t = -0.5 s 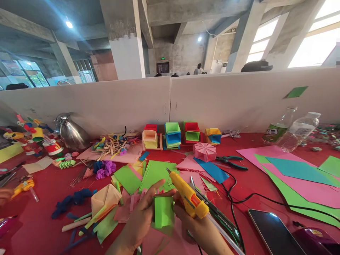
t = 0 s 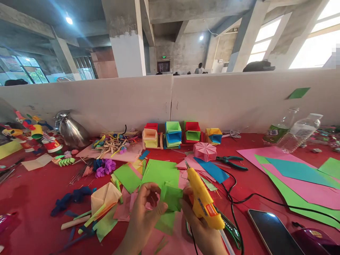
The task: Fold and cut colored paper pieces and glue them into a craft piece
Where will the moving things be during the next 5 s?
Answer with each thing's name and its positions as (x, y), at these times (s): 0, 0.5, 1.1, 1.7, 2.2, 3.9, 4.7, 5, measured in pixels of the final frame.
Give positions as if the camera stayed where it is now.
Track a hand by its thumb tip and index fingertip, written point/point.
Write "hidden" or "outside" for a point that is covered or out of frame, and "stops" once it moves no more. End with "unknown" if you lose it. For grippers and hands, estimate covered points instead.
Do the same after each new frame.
yellow hot glue gun: (203, 200) (205, 203) (203, 207) (186, 213) (175, 217) (200, 194) (194, 206) (194, 206)
folded green paper box: (171, 198) (166, 206) (168, 215) (157, 189) (157, 190) hidden (125, 167) (128, 168)
folded pink paper box: (134, 200) (134, 200) (134, 200) (134, 200) (134, 200) (134, 200) (141, 201) (143, 201)
left hand: (166, 201)/(159, 190) (167, 208)/(168, 212) (172, 222)/(172, 223) (151, 192)/(149, 197) (152, 195)/(149, 201) unknown
right hand: (182, 198)/(183, 193) (183, 201)/(182, 198) (182, 214)/(182, 211) (182, 221)/(183, 225) (173, 226)/(182, 234) (203, 203)/(205, 199) (136, 201)/(131, 203) (149, 195)/(145, 198)

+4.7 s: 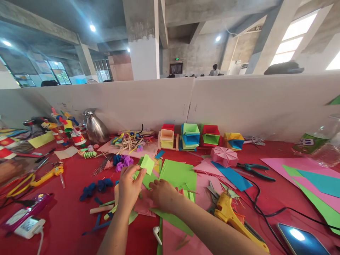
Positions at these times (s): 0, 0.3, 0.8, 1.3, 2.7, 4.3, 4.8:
folded green paper box: (147, 164) (150, 166) (183, 193) (188, 200) (194, 209) (161, 177) (162, 176)
folded pink paper box: (164, 199) (167, 199) (196, 209) (201, 222) (202, 223) (168, 186) (168, 186)
left hand: (144, 169)/(143, 170) (147, 170)/(146, 171) (180, 199)/(176, 202) (188, 211)/(184, 210) (190, 220)/(194, 223) (161, 183)/(162, 186) (163, 183)/(164, 186)
right hand: (155, 198)/(152, 199) (171, 194)/(166, 197) (205, 203)/(204, 213) (206, 218)/(198, 222) (204, 213)/(200, 211) unknown

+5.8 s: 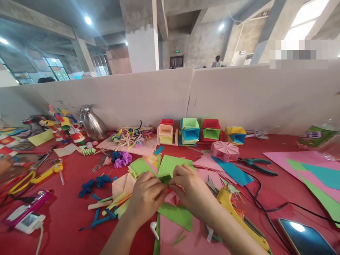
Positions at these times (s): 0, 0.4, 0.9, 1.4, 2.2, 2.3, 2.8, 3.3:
folded green paper box: (165, 180) (169, 183) (162, 178) (167, 176) (172, 181) (172, 181) (157, 191) (141, 187)
folded pink paper box: (171, 196) (174, 199) (164, 188) (172, 189) (182, 191) (182, 191) (168, 189) (157, 186)
left hand: (168, 187)/(168, 192) (170, 193)/(172, 190) (160, 183)/(164, 185) (162, 184)/(167, 183) (175, 199)/(178, 187) (175, 199)/(178, 188) (173, 200)/(168, 187) (155, 185)/(151, 188)
right hand: (173, 184)/(173, 192) (178, 187)/(177, 195) (171, 176)/(166, 179) (181, 184)/(177, 181) (189, 186)/(191, 188) (189, 186)/(191, 188) (178, 184)/(178, 185) (169, 178)/(166, 178)

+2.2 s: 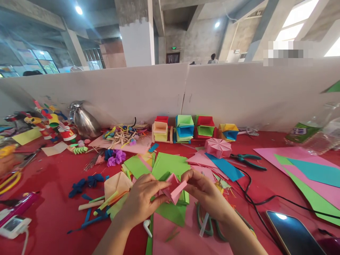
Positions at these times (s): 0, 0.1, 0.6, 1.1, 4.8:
yellow hot glue gun: (219, 188) (219, 188) (219, 188) (219, 188) (227, 203)
folded green paper box: (165, 178) (165, 178) (150, 189) (133, 186) (142, 177)
folded pink paper box: (175, 188) (175, 188) (161, 186) (149, 183) (156, 177)
left hand: (168, 196)/(171, 184) (168, 196)/(171, 185) (166, 198)/(161, 184) (147, 183)/(144, 186) (150, 182)/(152, 183)
right hand: (182, 183)/(184, 185) (182, 183)/(184, 185) (171, 181)/(171, 182) (162, 176)/(159, 176) (224, 214)/(226, 206)

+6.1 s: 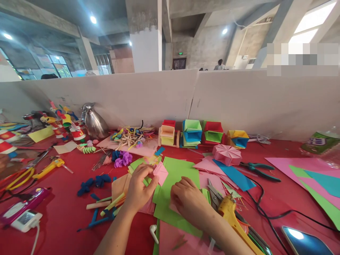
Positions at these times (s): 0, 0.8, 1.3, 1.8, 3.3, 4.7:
folded green paper box: (147, 181) (165, 196) (166, 202) (166, 206) hidden hidden
folded pink paper box: (160, 174) (179, 190) (180, 193) (181, 196) (184, 202) (187, 216)
folded pink paper box: (175, 205) (190, 202) (190, 202) (190, 206) (192, 211) (193, 228)
left hand: (157, 175)/(156, 178) (175, 199)/(178, 199) (174, 205)/(181, 203) (175, 208)/(183, 208) (188, 223)/(183, 219) (178, 222)/(180, 235)
right hand: (177, 199)/(173, 201) (196, 204)/(193, 210) (197, 204)/(194, 211) (196, 202)/(192, 209) (195, 202)/(194, 207) (195, 225)/(190, 223)

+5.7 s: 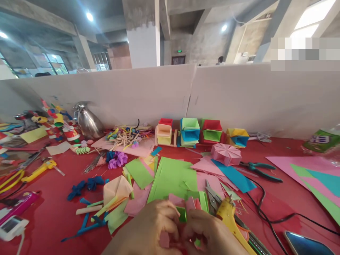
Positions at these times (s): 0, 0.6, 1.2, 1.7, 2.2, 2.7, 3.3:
folded green paper box: (181, 212) (171, 199) (161, 184) (160, 191) (164, 181) (177, 188) (180, 188)
folded pink paper box: (176, 217) (173, 213) (168, 194) (167, 198) (172, 194) (178, 204) (180, 201)
folded pink paper box: (171, 241) (174, 227) (169, 209) (167, 222) (171, 216) (179, 227) (186, 222)
left hand: outside/(176, 253) (167, 218)/(167, 228) (163, 197)/(163, 205) (164, 201)/(162, 212) (167, 203)/(170, 210) (175, 214)/(177, 214) (181, 228)/(180, 230)

